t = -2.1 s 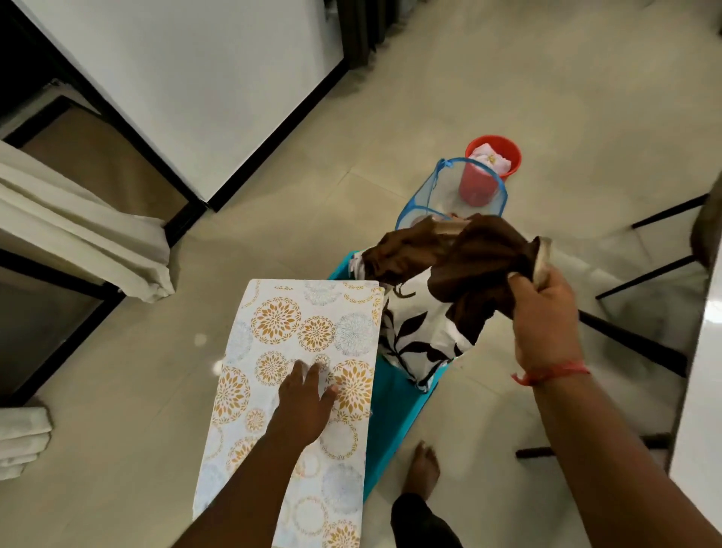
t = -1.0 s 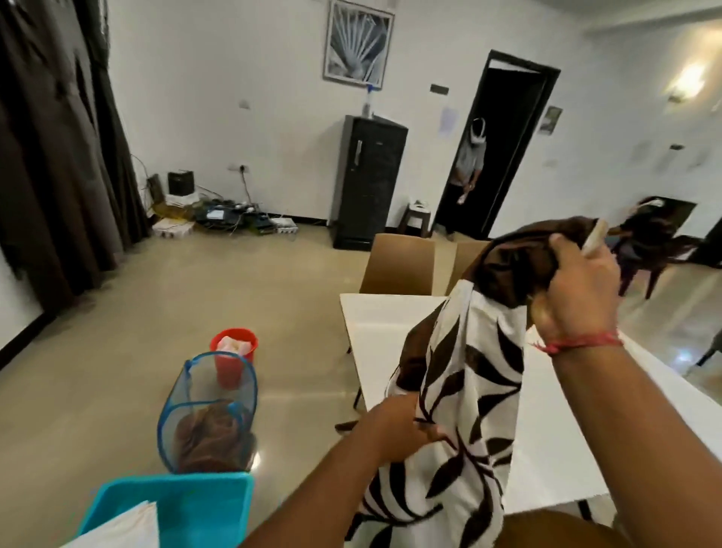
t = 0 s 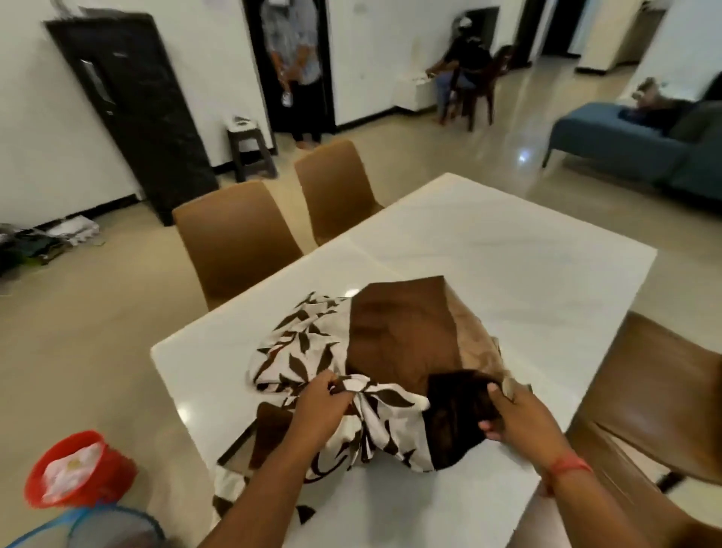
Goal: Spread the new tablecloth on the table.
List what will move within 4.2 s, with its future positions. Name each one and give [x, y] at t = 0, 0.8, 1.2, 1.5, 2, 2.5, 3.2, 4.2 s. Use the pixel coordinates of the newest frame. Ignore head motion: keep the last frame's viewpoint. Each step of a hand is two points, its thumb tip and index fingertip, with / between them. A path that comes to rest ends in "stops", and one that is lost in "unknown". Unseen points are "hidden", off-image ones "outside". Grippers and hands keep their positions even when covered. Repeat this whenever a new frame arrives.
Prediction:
brown and white leaf-print tablecloth: [367, 373] [358, 361] [326, 328] [302, 311] [294, 314] [309, 304] [365, 255] [272, 280]
left hand: [355, 385]/[349, 392] [341, 414]/[358, 396] [320, 361]/[333, 348] [305, 310]/[305, 312] [307, 270]/[310, 249] [353, 187]/[349, 150] [305, 76]/[314, 81] [346, 147]/[380, 79]
right hand: [489, 386]/[486, 393] [371, 435]/[367, 398] [346, 360]/[356, 334] [325, 337]/[362, 322] [360, 352]/[372, 314] [375, 203]/[377, 162] [576, 190]/[555, 198] [373, 118]/[363, 116]

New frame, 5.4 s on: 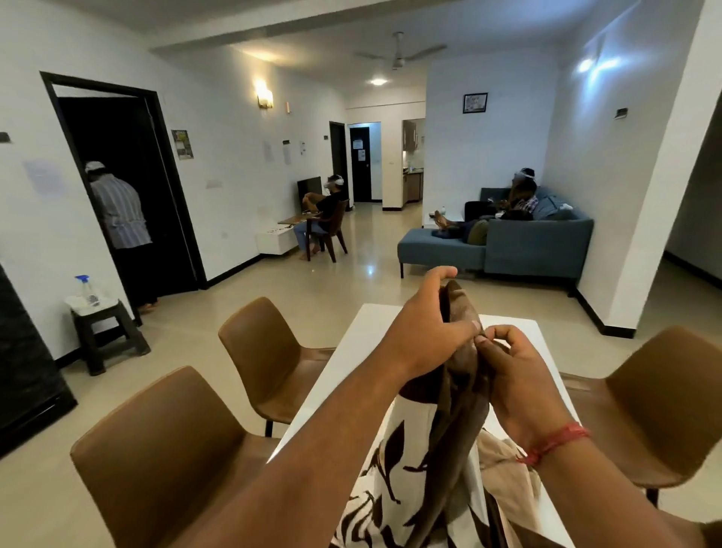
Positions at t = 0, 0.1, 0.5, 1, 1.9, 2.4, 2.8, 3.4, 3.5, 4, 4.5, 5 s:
brown and white leaf-print tablecloth: [434, 446] [439, 455] [438, 467] [444, 456] [491, 423] [506, 499] [488, 448] [475, 471] [465, 446] [512, 496] [466, 484] [453, 492]
left hand: [477, 319]/[459, 266] [495, 316]/[464, 259] [496, 339]/[471, 335] [452, 269]/[447, 286] [243, 267]/[259, 275] [473, 374]/[469, 373] [401, 289]/[402, 305] [396, 272]/[411, 292] [344, 276]/[361, 289] [510, 412]/[488, 352] [408, 348]/[416, 352] [439, 394]/[440, 402]
right hand: [480, 339]/[472, 339] [479, 336]/[467, 330] [475, 343]/[470, 335] [494, 382]/[493, 392] [632, 349]/[605, 342] [529, 352]/[506, 348] [593, 344]/[575, 347] [524, 431]/[512, 423] [574, 428]/[560, 421] [503, 375]/[504, 384] [522, 488]/[528, 497] [488, 394]/[480, 378]

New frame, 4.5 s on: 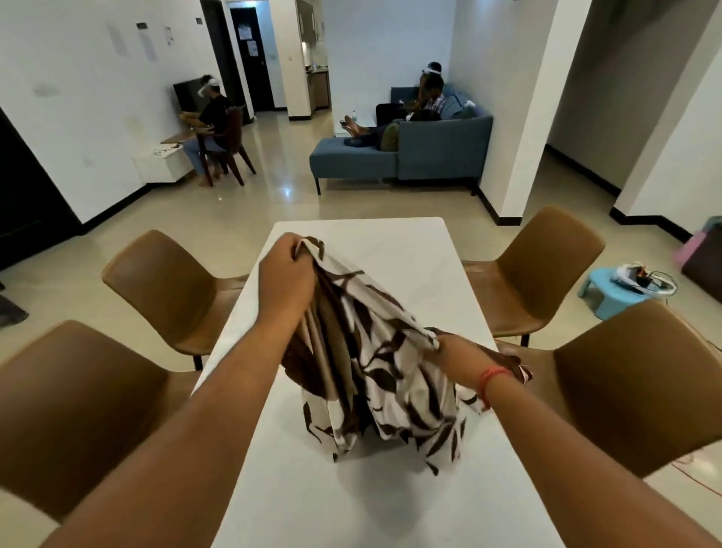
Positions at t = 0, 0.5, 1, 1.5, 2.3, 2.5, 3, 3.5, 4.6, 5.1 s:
brown and white leaf-print tablecloth: [372, 362] [359, 370] [346, 349] [354, 390] [353, 410] [353, 414] [409, 451] [414, 423] [344, 422] [331, 417]
left hand: [301, 246]/[311, 250] [341, 288]/[342, 295] [267, 247]/[245, 240] [311, 276]/[325, 280] [335, 306]/[350, 296] [308, 288]/[340, 308] [453, 338]/[437, 302] [290, 285]/[319, 303] [171, 313]/[180, 300] [299, 297]/[310, 309]
right hand: [422, 354]/[427, 360] [384, 278]/[379, 266] [403, 282]/[391, 284] [365, 336]/[372, 302] [358, 336]/[362, 311] [372, 351]/[368, 346] [437, 329]/[429, 335] [493, 353]/[493, 347] [447, 234]/[423, 230] [344, 307]/[335, 275]

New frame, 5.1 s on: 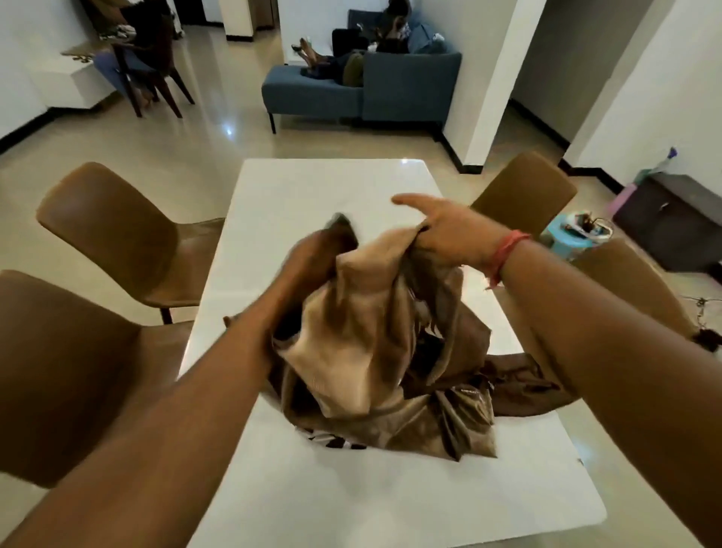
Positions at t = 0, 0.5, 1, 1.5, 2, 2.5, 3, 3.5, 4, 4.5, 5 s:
brown and white leaf-print tablecloth: [389, 350] [416, 342] [454, 311] [411, 366] [370, 364] [379, 411] [353, 22] [329, 191] [358, 251] [327, 265] [283, 278]
left hand: [346, 230]/[353, 245] [373, 295]/[380, 273] [280, 296]/[283, 293] [342, 350]/[341, 341] [328, 364]/[305, 334] [342, 423]/[347, 408] [279, 61]/[279, 8] [254, 164]/[264, 146] [237, 357]/[237, 345] [190, 352]/[191, 345] [38, 435]/[46, 419]
right hand: [402, 239]/[385, 206] [466, 204]/[447, 209] [548, 142]/[533, 143] [430, 321]/[406, 299] [392, 336]/[387, 307] [368, 403]/[358, 399] outside [439, 139]/[426, 140] [517, 296]/[509, 287] [336, 400]/[329, 361] [238, 481]/[205, 458]

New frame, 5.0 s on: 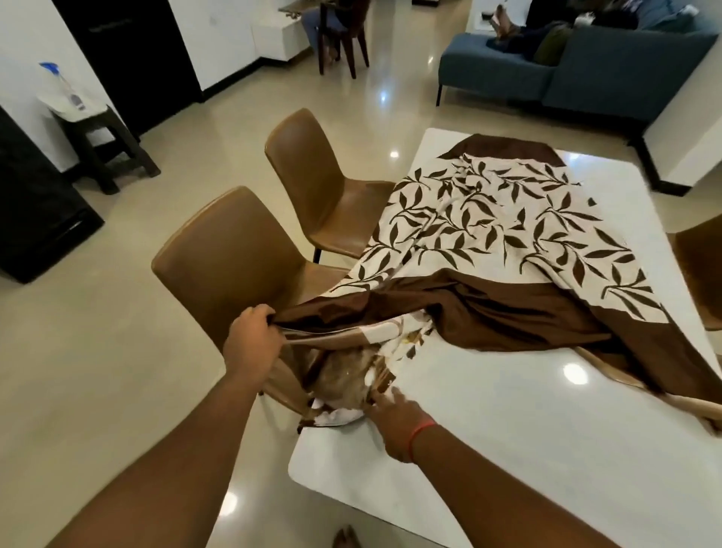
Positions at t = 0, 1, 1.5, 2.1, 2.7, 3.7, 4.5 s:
brown and white leaf-print tablecloth: [491, 260] [492, 254] [504, 254] [556, 269] [616, 287] [668, 277] [656, 304]
left hand: [269, 325]/[274, 315] [336, 394]/[354, 375] [366, 340]/[353, 316] [431, 344]/[428, 332] [544, 391]/[551, 374] [629, 357]/[638, 342] [597, 357]/[589, 339]
right hand: [393, 432]/[366, 397] [446, 322]/[438, 315] [521, 327]/[520, 326] outside [657, 373]/[633, 360] outside outside

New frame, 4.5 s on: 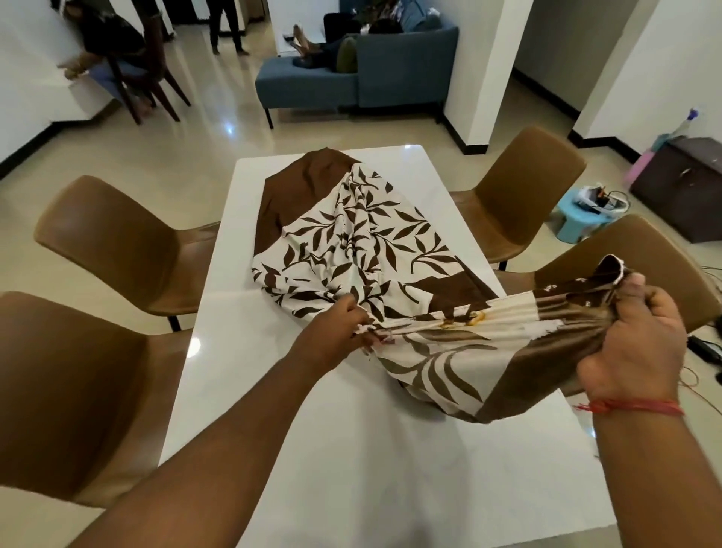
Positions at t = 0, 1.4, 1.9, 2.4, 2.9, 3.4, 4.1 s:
brown and white leaf-print tablecloth: [378, 282] [435, 292] [402, 319] [365, 340] [317, 351] [247, 398] [293, 375]
left hand: [374, 338]/[367, 323] [277, 282]/[279, 285] [213, 455]/[218, 440] [199, 507]/[203, 492] outside/[181, 543] outside outside/[154, 521]
right hand: [642, 274]/[621, 284] [600, 276]/[582, 276] [535, 356]/[537, 344] [477, 435]/[486, 419] [233, 476]/[212, 444] outside [204, 532]/[203, 477]

